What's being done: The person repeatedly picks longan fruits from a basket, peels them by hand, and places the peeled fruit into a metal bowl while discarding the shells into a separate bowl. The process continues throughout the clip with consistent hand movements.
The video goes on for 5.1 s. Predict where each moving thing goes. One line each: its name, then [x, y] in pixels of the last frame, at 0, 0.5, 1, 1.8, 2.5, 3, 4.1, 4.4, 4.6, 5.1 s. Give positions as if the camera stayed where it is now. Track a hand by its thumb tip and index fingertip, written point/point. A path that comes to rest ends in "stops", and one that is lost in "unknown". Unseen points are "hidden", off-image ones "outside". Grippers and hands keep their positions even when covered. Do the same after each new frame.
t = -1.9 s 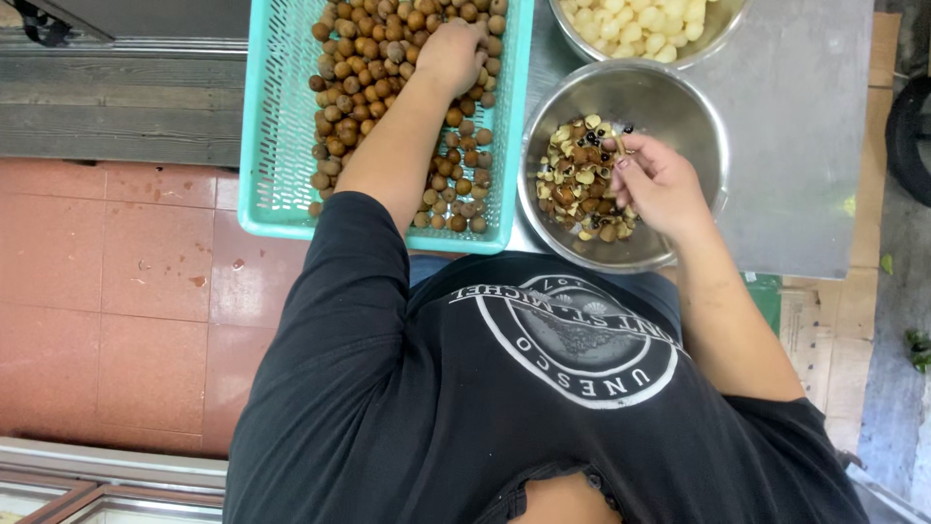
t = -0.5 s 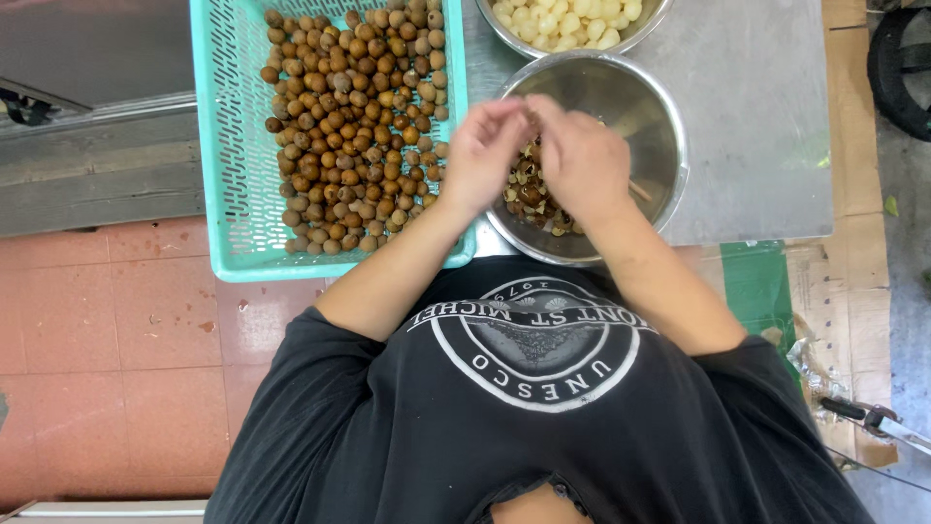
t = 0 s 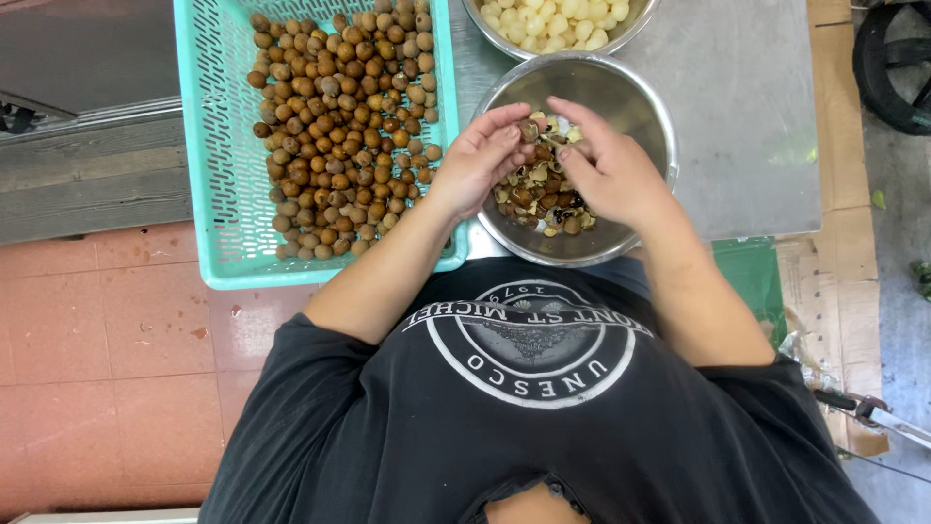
thin wooden-handled pitting tool: [560, 143] [565, 141] [542, 136] [546, 140] [614, 175] [620, 182] [566, 137] [555, 130] [566, 120] [591, 107]
left hand: [513, 132]/[525, 113] [520, 139]/[531, 116] [513, 132]/[523, 100] [522, 139]/[530, 119] [532, 150]/[534, 135] [531, 136]/[529, 175] [534, 146]/[543, 115] [531, 145]/[540, 120] [530, 139]/[539, 121] [522, 126]/[543, 113]
right hand: [564, 160]/[556, 107] [559, 150]/[554, 123] [550, 153]/[550, 147] [549, 149]/[555, 143] [552, 160]/[558, 154] [551, 176]/[555, 173] [555, 145]/[553, 128] [551, 138]/[552, 124] [559, 127]/[564, 118] [568, 120]/[560, 117]

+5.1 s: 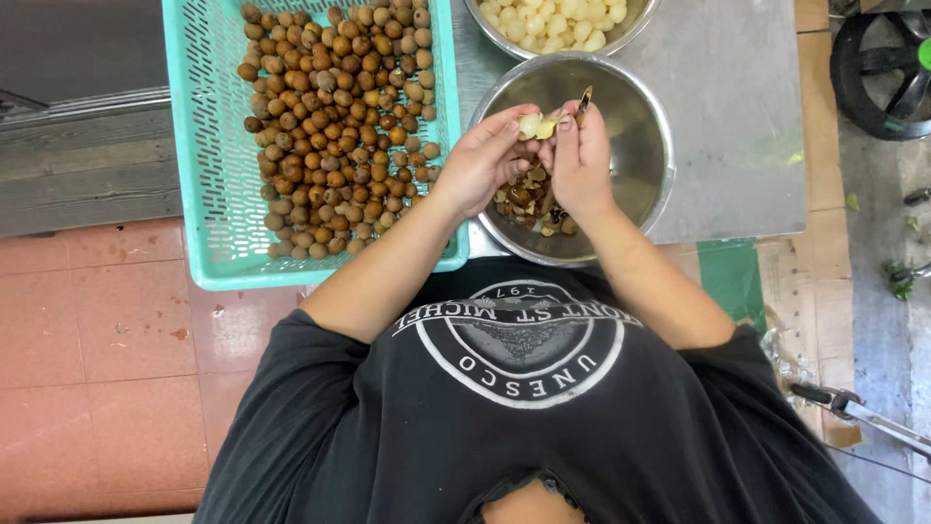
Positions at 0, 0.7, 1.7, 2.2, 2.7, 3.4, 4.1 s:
thin wooden-handled pitting tool: [583, 105] [569, 129] [550, 133] [593, 126] [637, 205] [600, 203] [559, 196]
longan fruit: [528, 127] [529, 125] [534, 134] [561, 144] hidden hidden hidden
left hand: [514, 122]/[535, 110] [520, 141]/[521, 94] [531, 141]/[536, 125] [516, 103]/[528, 87] outside [371, 112]/[366, 124] [399, 51]/[413, 29]
right hand: [561, 117]/[553, 114] [559, 140]/[561, 111] [539, 138]/[546, 129] [575, 133]/[575, 122] [616, 205]/[625, 172] [589, 212]/[582, 184] [563, 210]/[543, 186]

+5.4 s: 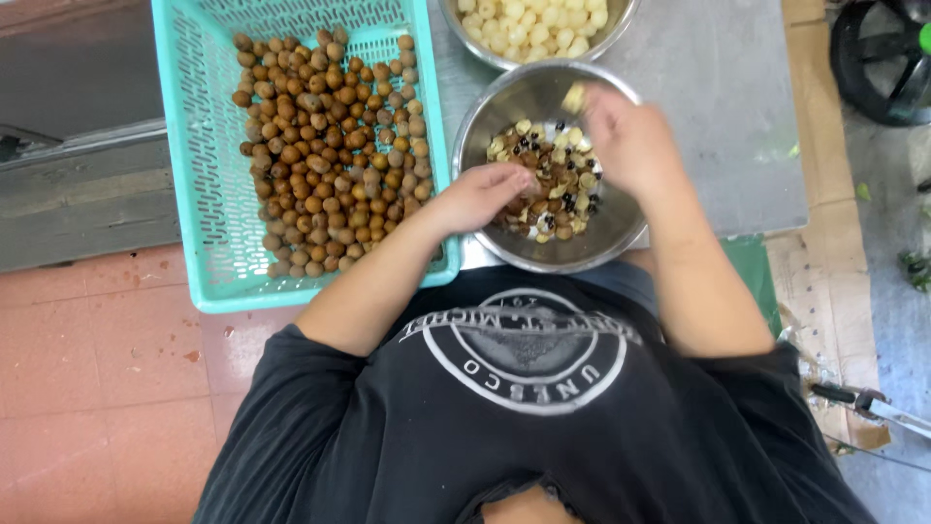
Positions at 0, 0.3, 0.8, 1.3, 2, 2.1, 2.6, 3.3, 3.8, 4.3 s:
thin wooden-handled pitting tool: hidden [549, 137] [537, 136] [603, 182] [611, 182] [610, 183] [592, 167] [568, 144] [587, 124] [558, 135]
longan fruit: [529, 185] [519, 119] [518, 122] [520, 151] [522, 164] [529, 168] [535, 176] [539, 139] [540, 138] [522, 115]
left hand: [528, 168]/[539, 180] [513, 124]/[525, 95] [522, 139]/[524, 105] [517, 136]/[515, 163] [523, 140]/[517, 188] [527, 147]/[520, 180] [529, 155]/[522, 185] [533, 156]/[547, 120] [526, 149]/[536, 124] [519, 131]/[517, 95]
right hand: [577, 115]/[564, 99] [557, 153]/[557, 137] [546, 146]/[541, 138] [537, 169]/[548, 165] [542, 178]/[549, 172] [544, 178]/[550, 172] [547, 180]/[544, 201] [555, 151]/[555, 131] [562, 130]/[561, 128] [558, 147]/[557, 113]

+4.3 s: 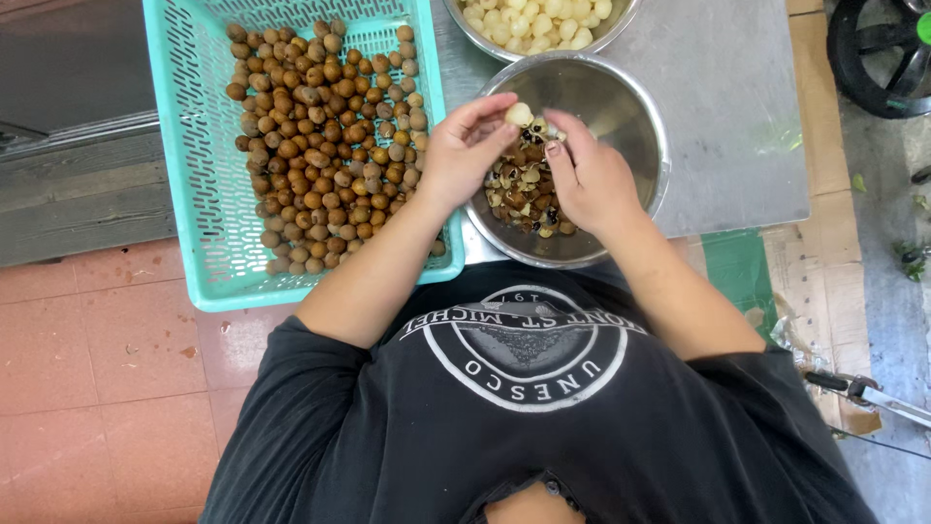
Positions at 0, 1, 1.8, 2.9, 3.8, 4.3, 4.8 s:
thin wooden-handled pitting tool: [554, 134] hidden [527, 118] [536, 165] [556, 98] [548, 130] [540, 157]
longan fruit: [518, 114] [585, 65] [508, 140] [518, 174] [532, 91] hidden hidden
left hand: [515, 130]/[513, 94] [502, 123]/[514, 100] [501, 122]/[493, 101] [507, 167]/[521, 162] [513, 151]/[519, 135] [367, 54]/[359, 42] [391, 43]/[382, 22]
right hand: [554, 147]/[553, 113] [595, 77]/[585, 42] [513, 141]/[518, 122] [531, 174]/[516, 164] [544, 85]/[543, 79] [621, 97]/[598, 78] [547, 168]/[529, 150]

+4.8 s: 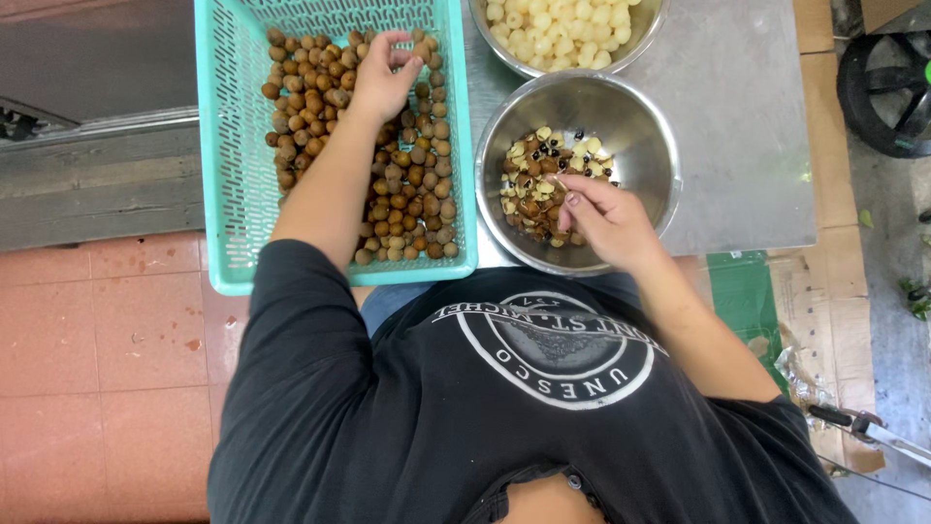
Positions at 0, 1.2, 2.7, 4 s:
thin wooden-handled pitting tool: [564, 186] [666, 223] [566, 153] [589, 169]
longan fruit: [403, 60] [545, 144] [549, 141] [570, 158]
left hand: [422, 58]/[414, 37] [541, 143]/[554, 147] [545, 152]/[554, 124] [565, 167]/[570, 151]
right hand: [570, 198]/[553, 178] [568, 169]/[553, 135] [574, 166]/[575, 157] [589, 177]/[596, 176]

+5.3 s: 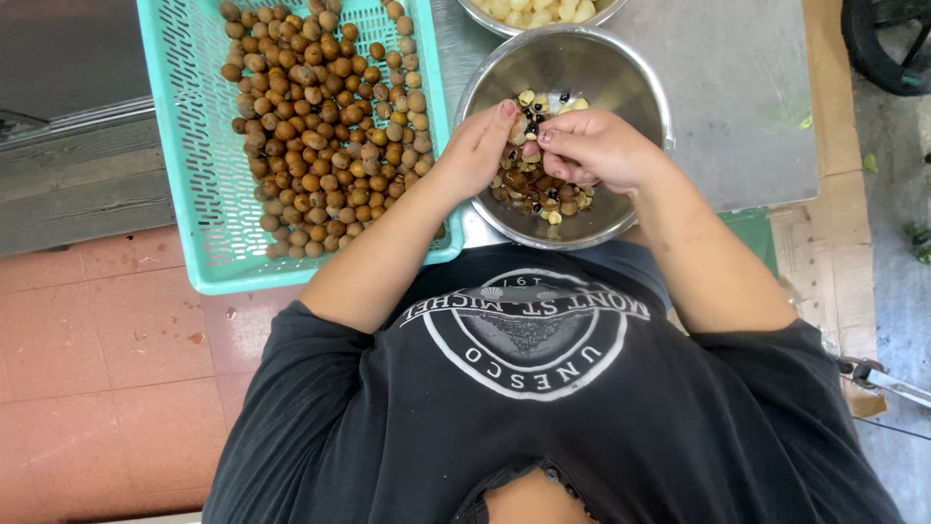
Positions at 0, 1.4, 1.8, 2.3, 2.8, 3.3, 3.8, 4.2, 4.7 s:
thin wooden-handled pitting tool: hidden [570, 94] [546, 119] [592, 136] [637, 152] hidden hidden hidden [661, 165]
longan fruit: [527, 144] [484, 78] [525, 113] [527, 118] [537, 121] outside hidden hidden hidden
longan fruit: hidden hidden hidden hidden hidden hidden hidden [396, 77] [483, 100]
left hand: [511, 105]/[519, 130] [473, 78]/[492, 58] [520, 128]/[520, 96] [519, 129]/[518, 105] [509, 140]/[519, 127] [514, 119]/[517, 88] [393, 108]/[389, 94] [381, 73]/[402, 56] [472, 103]/[492, 68]
right hand: [544, 137]/[532, 154] [548, 111]/[545, 114] [548, 135]/[536, 83] [555, 136]/[530, 108] [554, 144]/[513, 128] [615, 3]/outside [533, 82]/[518, 66] [498, 151]/[475, 123] [524, 131]/[498, 83]

